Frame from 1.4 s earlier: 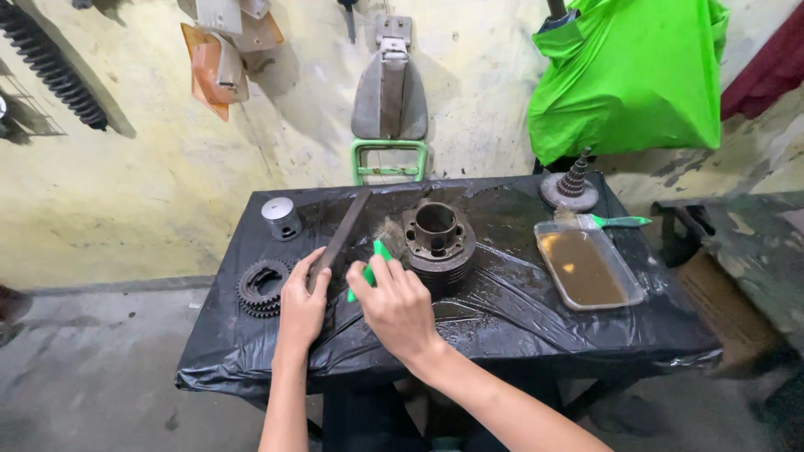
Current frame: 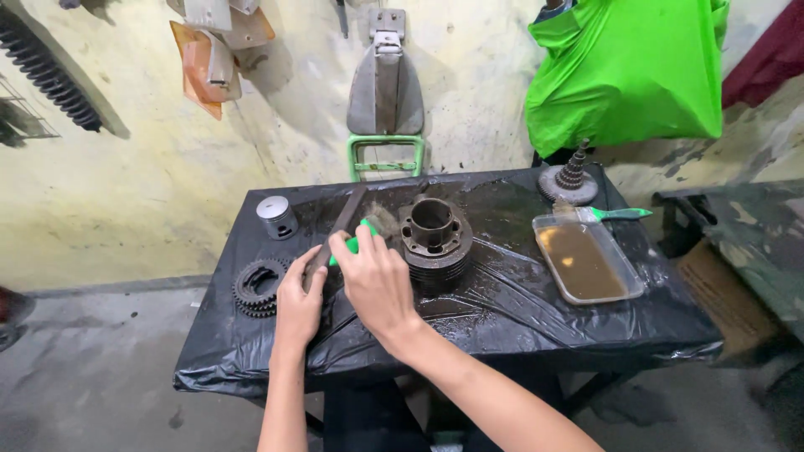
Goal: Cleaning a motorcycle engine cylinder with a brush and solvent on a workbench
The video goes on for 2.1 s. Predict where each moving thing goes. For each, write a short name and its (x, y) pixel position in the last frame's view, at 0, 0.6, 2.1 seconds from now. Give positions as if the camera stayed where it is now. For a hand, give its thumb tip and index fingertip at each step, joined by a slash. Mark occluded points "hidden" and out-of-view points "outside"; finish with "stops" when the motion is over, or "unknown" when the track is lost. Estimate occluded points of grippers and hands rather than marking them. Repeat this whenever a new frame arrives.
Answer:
green-handled paintbrush: (361, 236) (417, 288) (478, 288)
right hand: (352, 251)/(344, 238) (416, 301)/(418, 292) (498, 280)/(507, 294)

